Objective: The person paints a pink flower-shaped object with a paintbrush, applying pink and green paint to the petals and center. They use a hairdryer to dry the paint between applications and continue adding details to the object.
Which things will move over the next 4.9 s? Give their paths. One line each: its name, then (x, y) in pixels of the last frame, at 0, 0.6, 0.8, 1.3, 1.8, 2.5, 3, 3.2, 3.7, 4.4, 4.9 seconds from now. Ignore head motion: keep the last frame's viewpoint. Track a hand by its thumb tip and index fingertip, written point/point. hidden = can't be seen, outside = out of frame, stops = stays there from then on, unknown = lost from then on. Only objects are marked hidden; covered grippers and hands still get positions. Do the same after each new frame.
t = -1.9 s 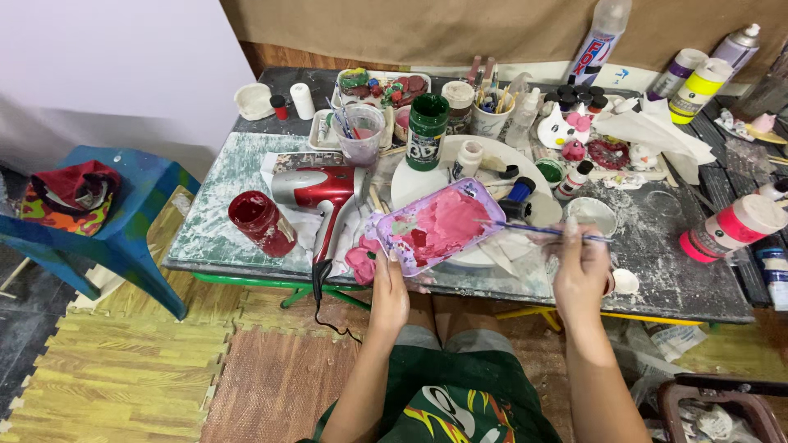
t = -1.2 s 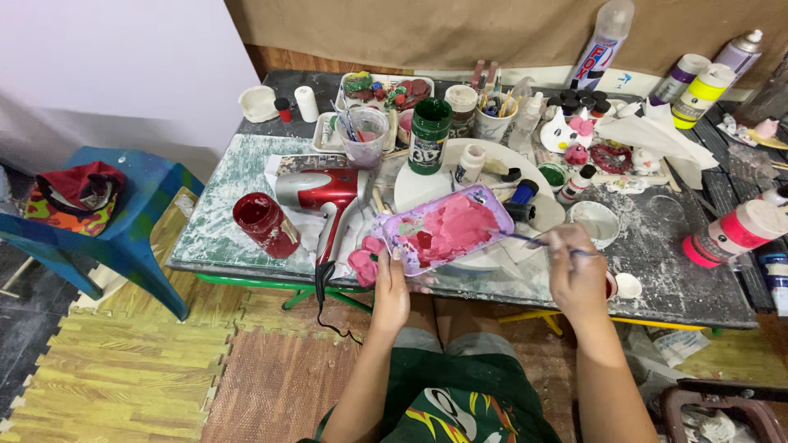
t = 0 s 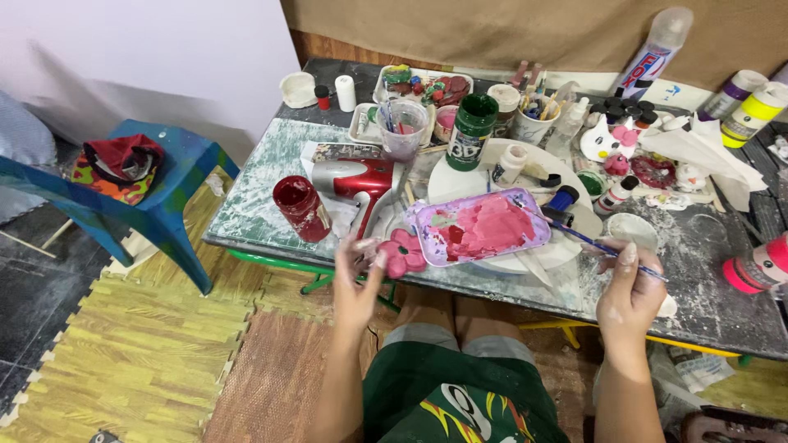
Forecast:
pink flower-shaped piece: (403, 252) (403, 256) (404, 257) (408, 258) (389, 256) (556, 267) (560, 282) (535, 290) (546, 297) (529, 296) (525, 299)
blue-handled paintbrush: (591, 242) (583, 247) (584, 245) (587, 242) (573, 219) (599, 290) (602, 284) (582, 283) (725, 319) (643, 363) (616, 372)
left hand: (382, 256)/(357, 232) (421, 275)/(378, 229) (423, 274)/(377, 231) (428, 276)/(387, 226) (411, 271)/(358, 220) (538, 306)/(540, 224) (490, 266)/(474, 212) (460, 267)/(505, 246) (468, 268)/(524, 253) (456, 265)/(512, 254) (457, 268)/(507, 256)
right hand: (628, 250)/(609, 251) (624, 253)/(598, 249) (627, 252)/(601, 250) (613, 239)/(591, 241) (597, 210)/(589, 222) (578, 266)/(579, 284) (568, 266)/(579, 288) (553, 271)/(567, 299) (781, 358)/(713, 300) (651, 374)/(664, 370) (613, 372)/(634, 375)

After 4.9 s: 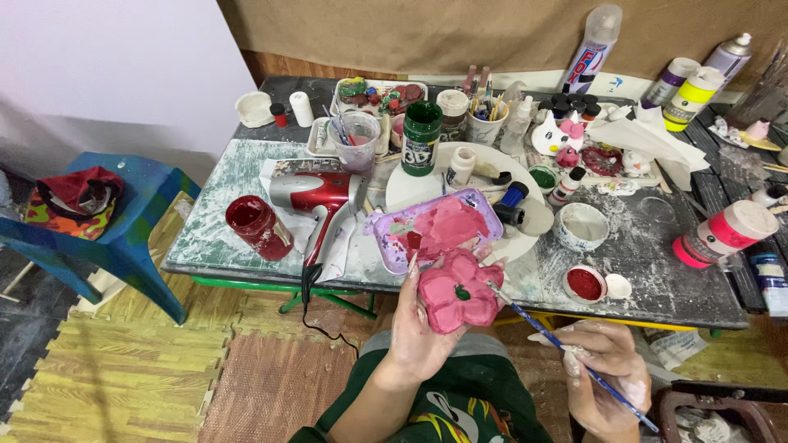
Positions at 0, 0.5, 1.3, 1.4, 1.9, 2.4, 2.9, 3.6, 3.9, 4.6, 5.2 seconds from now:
blue-handled paintbrush: (570, 353) (567, 357) (586, 348) (581, 345) (578, 339) (587, 340) (572, 333) (585, 332) (557, 347) (626, 291) (584, 291)
left hand: (413, 269)/(460, 252) (409, 269)/(461, 257) (407, 270)/(455, 257) (411, 270)/(458, 257) (413, 271)/(459, 259) (415, 269)/(466, 265) (416, 270)/(469, 266) (421, 273)/(457, 259) (427, 280)/(463, 257) (416, 275)/(473, 267) (413, 275)/(475, 257)
right hand: (568, 353)/(586, 354) (565, 357)/(584, 357) (583, 344)/(601, 345) (580, 341)/(596, 341) (578, 338)/(596, 340) (584, 338)/(601, 338) (573, 337)/(590, 338) (596, 340)/(621, 340) (555, 339)/(574, 342) (658, 282)/(662, 297) (591, 277)/(604, 289)

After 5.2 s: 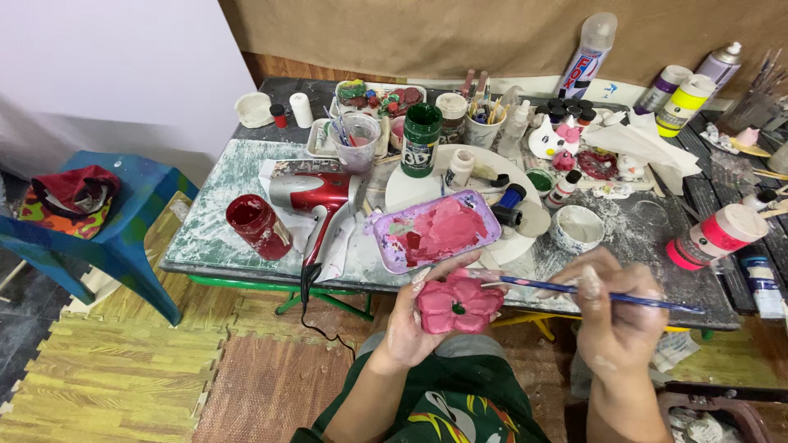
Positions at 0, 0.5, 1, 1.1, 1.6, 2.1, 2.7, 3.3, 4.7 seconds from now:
pink flower-shaped piece: (458, 304) (458, 295) (454, 291) (455, 289) (456, 292) (454, 291) (451, 293) stops
blue-handled paintbrush: (581, 292) (609, 297) (548, 333) (537, 340) (572, 296) (568, 293) (569, 311) (561, 300) (536, 317)
left hand: (414, 275)/(474, 258) (418, 271)/(463, 245) (424, 275)/(444, 241) (422, 276)/(442, 245) (427, 277)/(445, 239) (422, 275)/(442, 241) (408, 271)/(450, 254) (408, 271)/(449, 253) (404, 268)/(451, 259)
right hand: (588, 278)/(601, 290) (621, 283)/(631, 294) (531, 329)/(554, 329) (521, 339)/(538, 335) (565, 285)/(578, 288) (558, 282)/(565, 287) (564, 301)/(583, 303) (550, 284)/(565, 292) (522, 310)/(543, 309)

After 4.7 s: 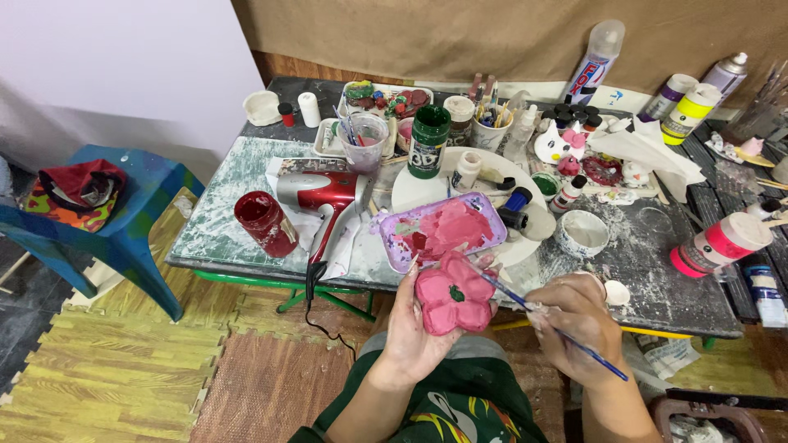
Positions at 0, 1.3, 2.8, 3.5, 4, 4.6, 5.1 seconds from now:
blue-handled paintbrush: (545, 319) (550, 337) (559, 336) (547, 334) (548, 340) (551, 337) (520, 343)
left hand: (412, 267)/(460, 259) (408, 269)/(442, 242) stops
right hand: (531, 311)/(552, 311) (535, 322)/(554, 324) (550, 321)/(567, 323) (543, 325)/(556, 328) (541, 331)/(557, 333) (541, 325)/(560, 326) (510, 335)/(530, 335)

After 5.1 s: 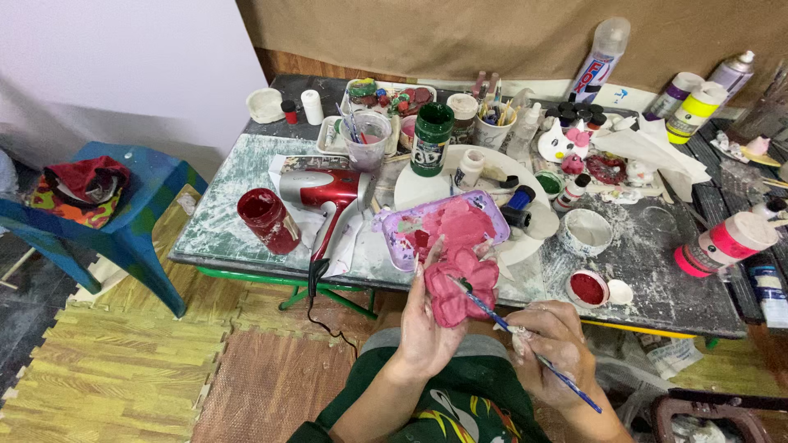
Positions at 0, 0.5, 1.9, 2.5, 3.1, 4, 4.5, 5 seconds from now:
pink flower-shaped piece: (462, 287) (463, 287) (462, 288) (462, 290) (465, 291) (461, 286) (458, 282) (413, 262)
blue-handled paintbrush: (524, 342) (537, 345) (550, 340) (622, 335) (588, 347) (604, 343) (580, 341) (559, 256)
left hand: (418, 268)/(451, 242) (419, 274)/(448, 246) (418, 270)/(448, 241) (415, 266)/(454, 242) (417, 267)/(457, 242) (417, 267)/(460, 246) (415, 266)/(456, 250) (375, 257)/(405, 231)
right hand: (514, 334)/(534, 335) (529, 332)/(551, 336) (543, 326)/(551, 336) (632, 331)/(658, 338) (586, 336)/(594, 344) (613, 329)/(607, 345) (579, 324)/(575, 334) (561, 249)/(564, 254)

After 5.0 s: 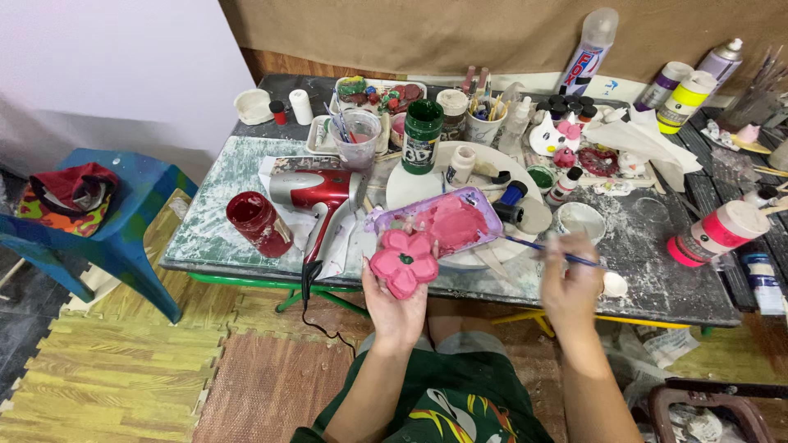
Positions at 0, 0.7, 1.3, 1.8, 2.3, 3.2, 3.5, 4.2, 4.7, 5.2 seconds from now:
pink flower-shaped piece: (404, 261) (409, 263) (422, 270) (423, 270) (425, 271) (426, 275) (427, 275) (429, 278) (431, 281) (435, 283)
blue-handled paintbrush: (548, 250) (546, 266) (533, 305) (530, 298) (535, 311) (536, 323) (532, 320) (548, 321) (553, 316) (554, 310)
left hand: (365, 258)/(395, 230) (369, 262)/(397, 239) (381, 267)/(398, 235) (380, 264)/(399, 231) (383, 269)/(406, 240) (384, 268)/(411, 239) (385, 269)/(398, 231) (386, 272)/(395, 232) (391, 274)/(396, 233) (393, 277)/(399, 233)
right hand: (550, 242)/(554, 247) (558, 260)/(560, 261) (523, 293)/(521, 299) (528, 288)/(529, 293) (529, 297)/(525, 310) (535, 316)/(546, 318) (532, 316)/(545, 316) (545, 307)/(557, 312) (546, 302)/(543, 315) (546, 293)/(557, 296)

